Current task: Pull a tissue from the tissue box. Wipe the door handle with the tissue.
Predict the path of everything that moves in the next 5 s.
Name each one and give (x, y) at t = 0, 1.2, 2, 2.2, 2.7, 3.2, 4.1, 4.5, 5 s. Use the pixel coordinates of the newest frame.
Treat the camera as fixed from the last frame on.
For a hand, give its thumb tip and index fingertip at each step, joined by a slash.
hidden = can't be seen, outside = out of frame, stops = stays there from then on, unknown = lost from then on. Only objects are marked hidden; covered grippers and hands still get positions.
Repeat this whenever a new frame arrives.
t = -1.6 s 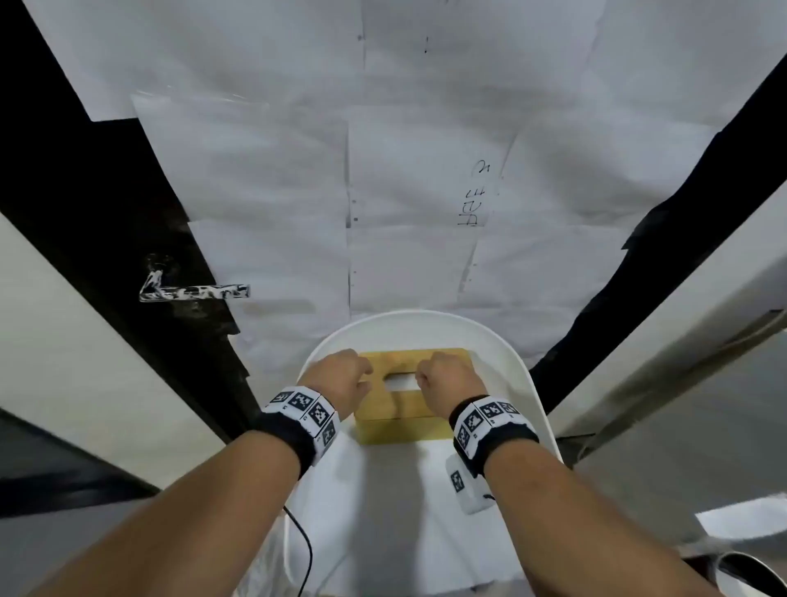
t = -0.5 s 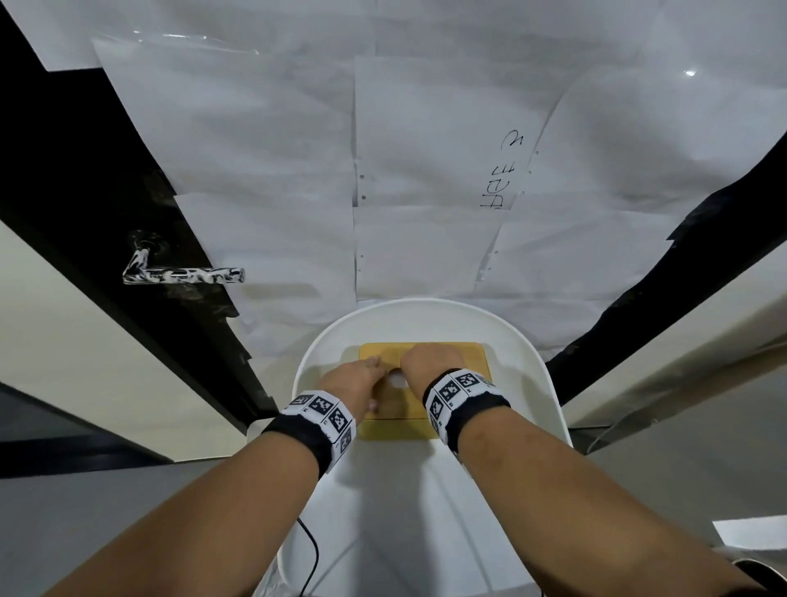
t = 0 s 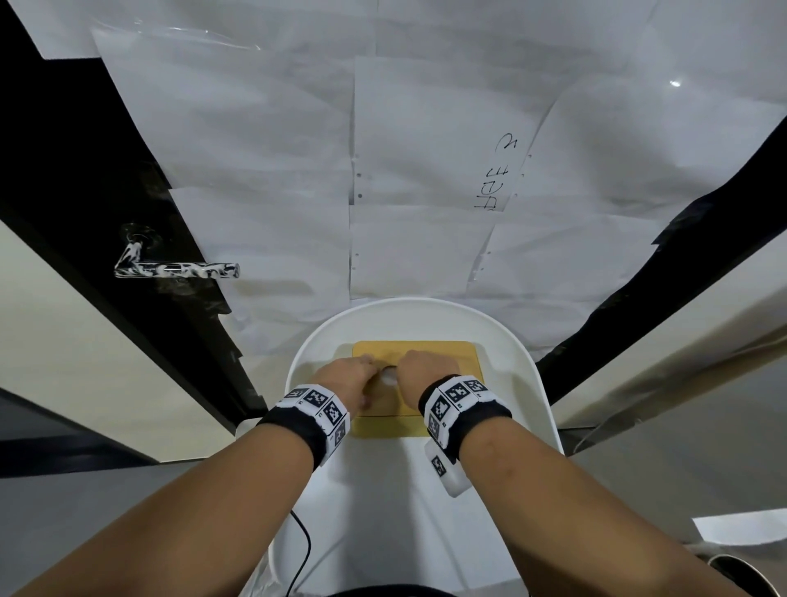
white tissue: (390, 377) (397, 371) (390, 364) (384, 353) (369, 346) (282, 349) (174, 328) (214, 303) (184, 293)
left hand: (366, 390)/(378, 363) (364, 390)/(380, 361) (371, 335)/(365, 340) (361, 336)/(362, 323) (335, 327)/(342, 321) (254, 318)/(264, 311) (81, 262)/(79, 246) (10, 213)/outside (12, 172)/outside
right hand: (400, 373)/(410, 385) (415, 363)/(414, 355) (406, 353)/(408, 349) (398, 350)/(407, 336) (376, 329)/(376, 326) (298, 311)/(320, 329) (244, 282)/(244, 298) (241, 266)/(261, 258) (221, 267)/(221, 253)

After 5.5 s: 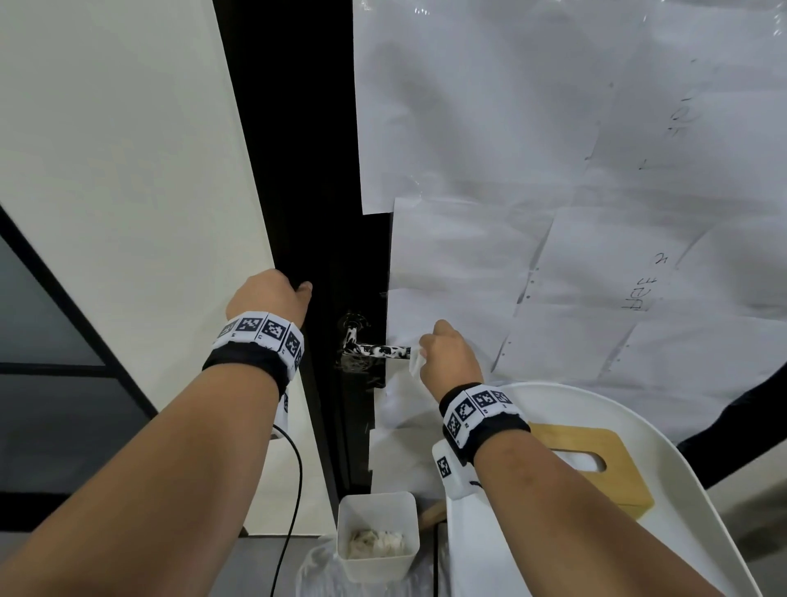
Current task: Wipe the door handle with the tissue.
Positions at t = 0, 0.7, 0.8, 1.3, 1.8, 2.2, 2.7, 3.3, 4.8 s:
white tissue: (417, 367) (414, 364) (417, 362) (417, 359) (409, 357) (415, 359) (425, 363) (416, 359) (401, 353)
left hand: (306, 284)/(287, 311) (306, 285)/(283, 314) (306, 284)/(276, 307) (307, 290)/(241, 236) (310, 291)/(244, 242) stops
right hand: (438, 352)/(431, 357) (432, 355)/(427, 361) (434, 356)/(430, 362) (444, 357)/(430, 354) (436, 354)/(422, 353) (444, 360)/(429, 363) (439, 360)/(443, 373) (434, 360)/(428, 363) (429, 359)/(415, 364)

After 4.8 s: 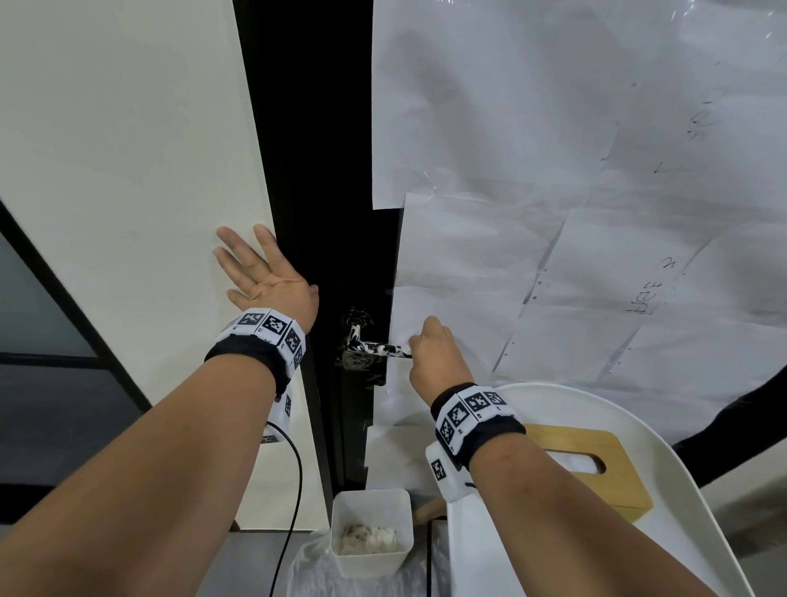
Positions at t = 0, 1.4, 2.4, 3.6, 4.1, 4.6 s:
right hand: (435, 358)/(421, 363) (427, 350)/(418, 372) (435, 351)/(421, 345) (425, 365)/(412, 368) (422, 360)/(412, 364) (430, 349)/(422, 346)

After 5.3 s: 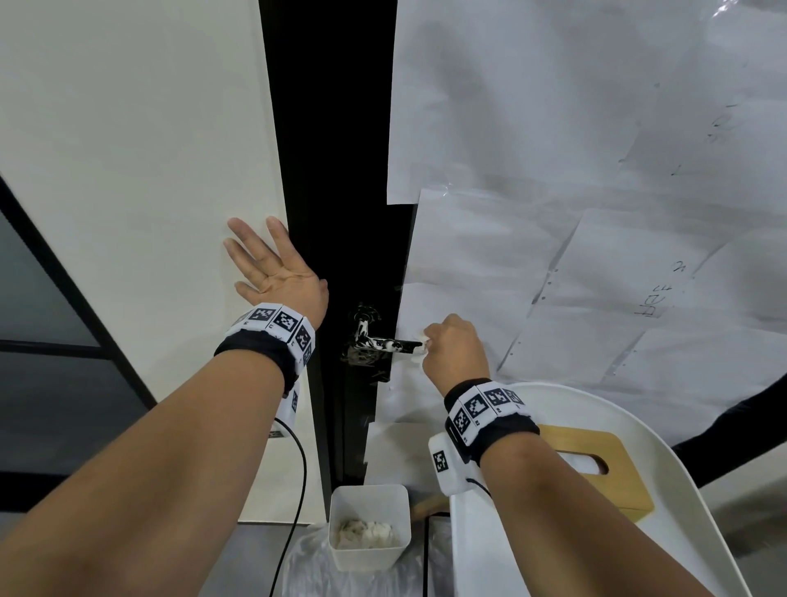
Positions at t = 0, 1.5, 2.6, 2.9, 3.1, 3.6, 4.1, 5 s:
white tissue: (423, 350) (397, 346) (411, 346) (398, 346) (388, 341) (396, 345) (393, 344) (377, 343)
left hand: (324, 280)/(265, 228) (323, 281)/(263, 228) (323, 279)/(263, 226) (322, 280)/(263, 226) (324, 280)/(264, 225) (324, 284)/(279, 229) (320, 289)/(312, 246) (374, 333)/(372, 321)
right hand: (438, 343)/(428, 343) (418, 358)/(404, 353) (423, 348)/(413, 338) (416, 361)/(403, 348) (404, 352)/(389, 337) (415, 358)/(401, 354) (414, 360)/(397, 352) (384, 336)/(381, 329)

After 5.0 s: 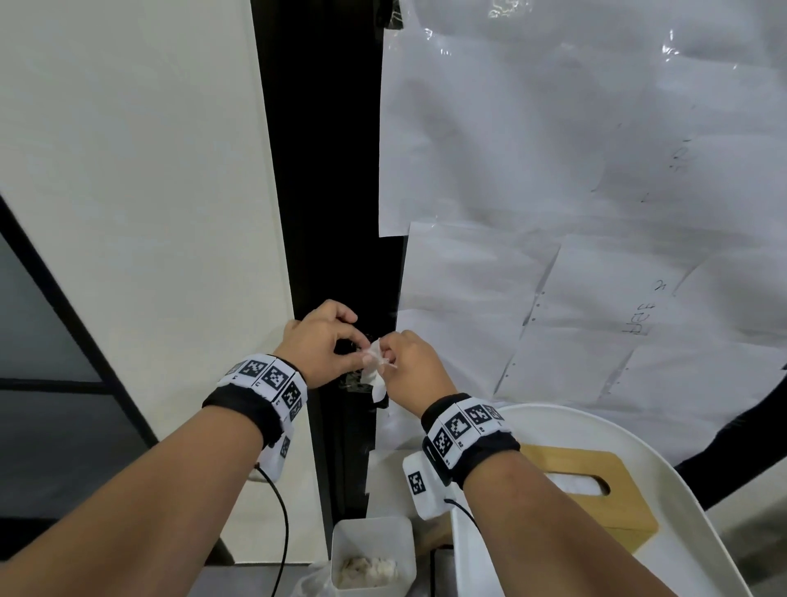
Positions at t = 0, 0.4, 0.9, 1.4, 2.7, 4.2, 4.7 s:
white tissue: (374, 369) (377, 369) (378, 365) (380, 364) (369, 372) (382, 386) (392, 382)
left hand: (371, 359)/(369, 347) (361, 358)/(358, 357) (367, 357)/(361, 356) (362, 347)/(350, 350) (350, 341)/(346, 348) (379, 357)/(387, 352) (389, 382)/(393, 381)
right hand: (381, 361)/(377, 355) (397, 348)/(383, 344) (397, 336)/(384, 319) (398, 353)/(389, 351) (397, 357)/(376, 341) (422, 368)/(399, 361) (418, 368)/(401, 363)

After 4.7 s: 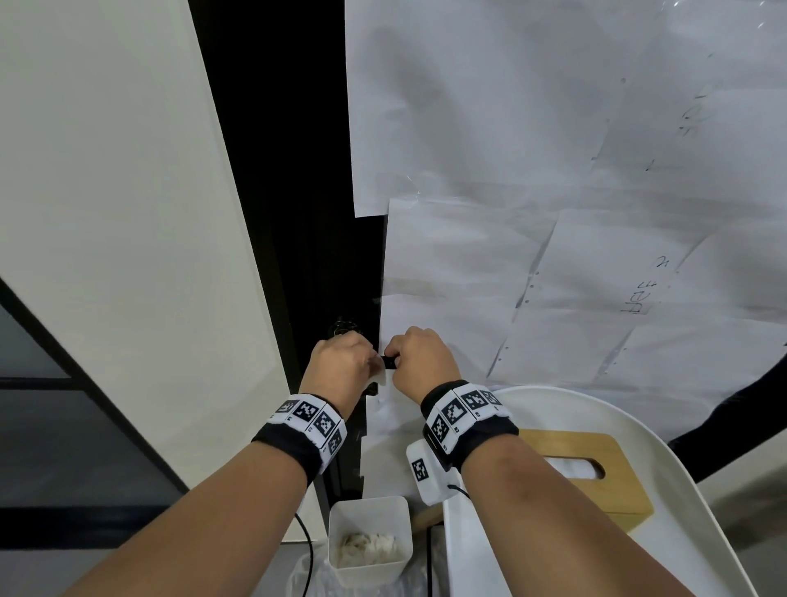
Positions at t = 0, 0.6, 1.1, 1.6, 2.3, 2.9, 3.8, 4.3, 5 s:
white tissue: (376, 373) (357, 372) (365, 365) (338, 362) (354, 351) (349, 338) (348, 343) (340, 346) (346, 356)
left hand: (373, 373)/(377, 372) (351, 368)/(359, 363) (359, 369)/(365, 367) (322, 352)/(330, 344) (342, 349)/(343, 336) (351, 337)/(336, 339) (342, 340)/(343, 345) (327, 337)/(330, 338) (344, 343)/(348, 350)

